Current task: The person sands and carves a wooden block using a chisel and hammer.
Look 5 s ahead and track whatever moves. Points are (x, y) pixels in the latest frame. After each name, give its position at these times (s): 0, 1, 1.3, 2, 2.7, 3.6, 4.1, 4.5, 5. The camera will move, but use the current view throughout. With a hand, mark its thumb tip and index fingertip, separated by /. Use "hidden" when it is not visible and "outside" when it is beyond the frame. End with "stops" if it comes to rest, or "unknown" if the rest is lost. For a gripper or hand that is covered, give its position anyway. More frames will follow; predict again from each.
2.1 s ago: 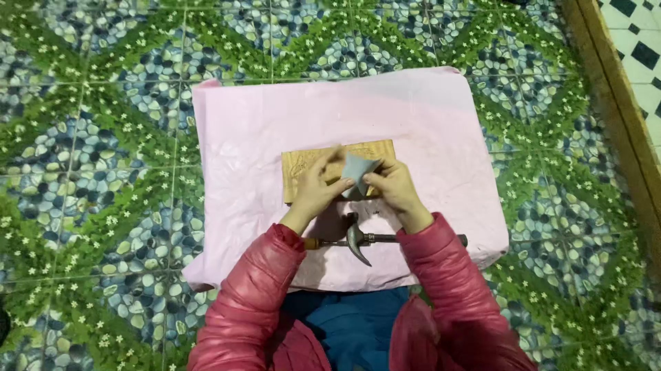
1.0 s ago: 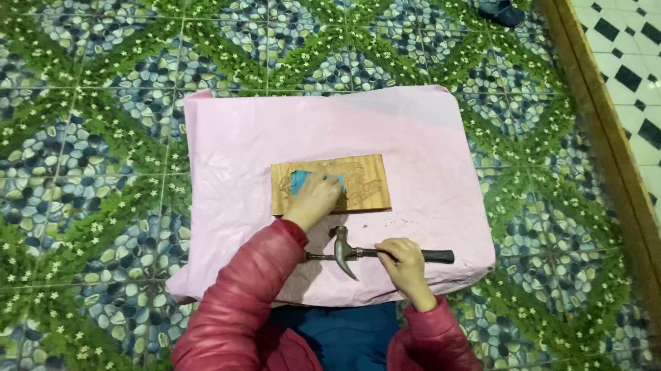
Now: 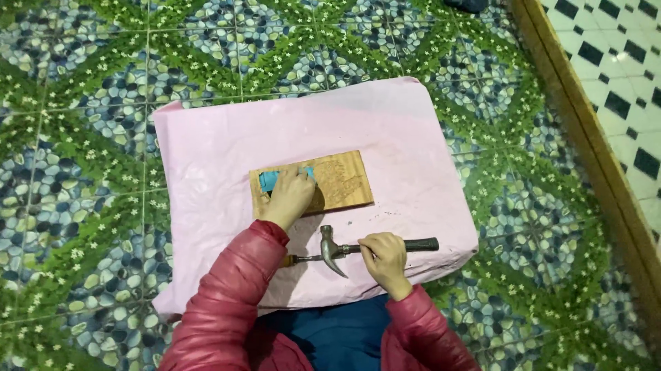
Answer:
blue sandpaper piece: (284, 178) (272, 189) (269, 177) (272, 177) (295, 171) (312, 187) (226, 221) (208, 261) (202, 267)
left hand: (309, 184)/(308, 185) (301, 195)/(296, 201) (299, 181)/(295, 187) (300, 175)/(297, 183) (326, 178)/(323, 182) (338, 190)/(332, 197) (254, 216)/(260, 210) (254, 270)/(256, 252) (282, 274)/(278, 257)

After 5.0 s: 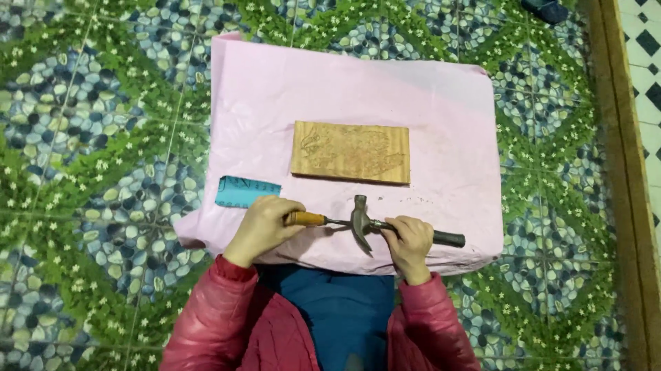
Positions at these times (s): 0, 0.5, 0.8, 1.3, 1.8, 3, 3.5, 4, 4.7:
claw hammer with black grip: (393, 228) (409, 223) (430, 229) (439, 246) (429, 230) (421, 212) (415, 210) (415, 202) (494, 218)
wooden-handled chisel: (322, 220) (347, 164) (372, 167) (375, 174) (378, 172) (354, 150) (352, 151) (352, 148) (240, 137)
left hand: (303, 227)/(303, 210) (375, 176)/(374, 169) (390, 163)/(393, 168) (394, 166)/(386, 183) (396, 168)/(383, 181) (368, 159)/(371, 152) (366, 158)/(369, 152) (369, 154)/(371, 147) (257, 133)/(255, 120)
right hand: (382, 226)/(387, 220) (403, 233)/(406, 219) (416, 236)/(421, 229) (423, 251)/(449, 225) (425, 230)/(423, 221) (418, 216)/(431, 196) (410, 208)/(403, 209) (409, 203)/(413, 186) (473, 221)/(485, 212)

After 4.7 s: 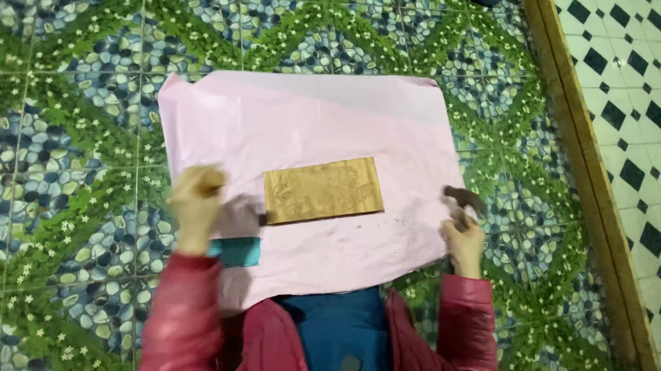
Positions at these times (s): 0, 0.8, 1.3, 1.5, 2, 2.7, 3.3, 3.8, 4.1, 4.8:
claw hammer with black grip: (462, 215) (478, 200) (401, 204) (394, 202) (391, 197) (410, 238) (415, 252) (421, 253) (429, 248) (429, 246)
wooden-handled chisel: (205, 190) (163, 212) (265, 216) (271, 216) (271, 212) (358, 199) (361, 196) (367, 197) stops
left hand: (221, 181)/(216, 170) (182, 211)/(171, 214) (281, 216)/(274, 209) (285, 218)/(279, 211) (282, 216)/(276, 212) (374, 204)/(375, 194) (382, 199)/(375, 196) (385, 199)/(375, 197) (386, 201)/(375, 198) (384, 202)/(379, 203)
right hand: (444, 221)/(453, 210) (462, 210)/(469, 207) (392, 216)/(392, 209) (386, 213)/(384, 207) (384, 213)/(381, 205) (404, 229)/(398, 253) (406, 236)/(398, 263) (408, 235)/(421, 212) (419, 232)/(428, 209) (419, 230)/(424, 212)

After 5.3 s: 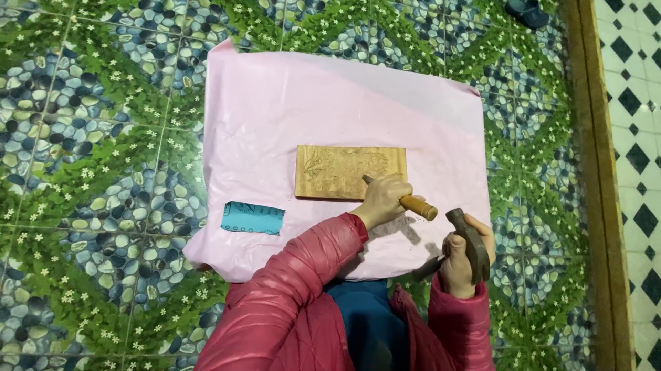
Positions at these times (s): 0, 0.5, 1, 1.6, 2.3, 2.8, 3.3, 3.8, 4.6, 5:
claw hammer with black grip: (463, 251) (464, 251) (464, 241) (465, 239) (469, 227) (466, 234) (474, 233) (475, 226) (476, 224) (474, 219)
wooden-handled chisel: (399, 197) (400, 195) (401, 192) (401, 186) (402, 184) (407, 186) (408, 180) stops
left hand: (415, 197)/(408, 201) (415, 197)/(409, 201) (415, 195)/(410, 196) (416, 188)/(411, 189) (414, 187)/(411, 187) (421, 189)/(419, 189) (418, 183)/(417, 183) (418, 181)/(417, 181) stops
right hand: (459, 235)/(469, 219) (454, 227)/(470, 211) (444, 220)/(459, 205) (451, 210)/(467, 197) (449, 204)/(465, 193) (456, 209)/(471, 198) (468, 207)/(481, 194) (460, 202)/(474, 192) (467, 197)/(483, 185) (460, 192)/(474, 182)

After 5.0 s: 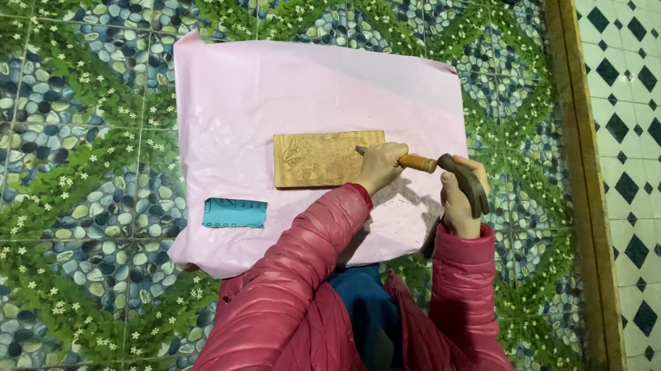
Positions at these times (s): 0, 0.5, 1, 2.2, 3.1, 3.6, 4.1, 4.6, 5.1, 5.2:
claw hammer with black grip: (461, 196) (455, 210) (461, 213) (450, 215) (451, 228) (445, 224) stops
wooden-handled chisel: (396, 158) (397, 169) (399, 171) (392, 173) (387, 182) (386, 180) stops
left hand: (406, 159)/(404, 161) (410, 170)/(409, 170) (411, 172)/(408, 173) (403, 173)/(399, 174) (400, 182)/(395, 184) (401, 182)/(395, 184) (398, 184)/(390, 186) stops
right hand: (445, 170)/(459, 159) (440, 187)/(454, 175) (447, 191)/(463, 178) (438, 192)/(455, 179) (440, 206)/(461, 191) (424, 202)/(443, 186) (430, 207)/(449, 191) (434, 205)/(453, 190) (421, 204)/(437, 186) (422, 205)/(438, 187)

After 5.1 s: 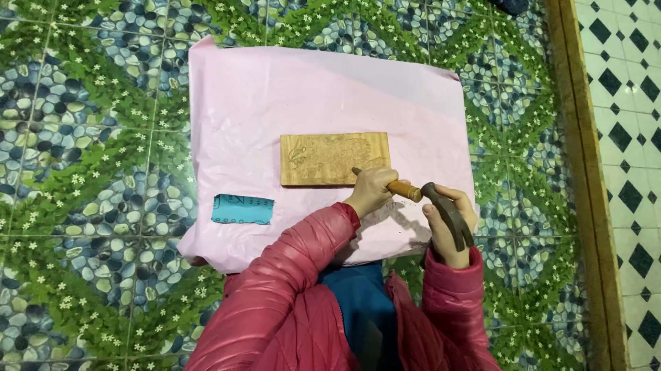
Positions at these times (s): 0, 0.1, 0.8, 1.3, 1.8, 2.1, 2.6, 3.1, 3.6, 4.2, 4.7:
claw hammer with black grip: (446, 222) (446, 224) (444, 224) (441, 225) (444, 231) (439, 230) (440, 230) (430, 225) (433, 223) stops
wooden-handled chisel: (386, 183) (386, 183) (382, 185) (379, 184) (386, 193) (376, 188) (375, 181) (371, 184) (371, 180) (366, 177) (363, 174)
left hand: (400, 185)/(392, 187) (400, 185)/(393, 187) (398, 188)/(391, 189) (397, 183)/(385, 188) (401, 191)/(395, 196) (394, 187)/(382, 191) (388, 182)/(380, 186) (384, 185)/(378, 186) (382, 183)/(380, 180) (380, 179)/(378, 179) (379, 174)/(371, 177)
right hand: (425, 203)/(442, 187) (426, 204)/(443, 187) (425, 205)/(436, 189) (427, 207)/(436, 189) (423, 216)/(436, 197) (418, 214)/(430, 197) (417, 214)/(431, 195) (402, 210)/(416, 193) (416, 204)/(427, 189) (402, 200)/(419, 186) (407, 203)/(422, 188)

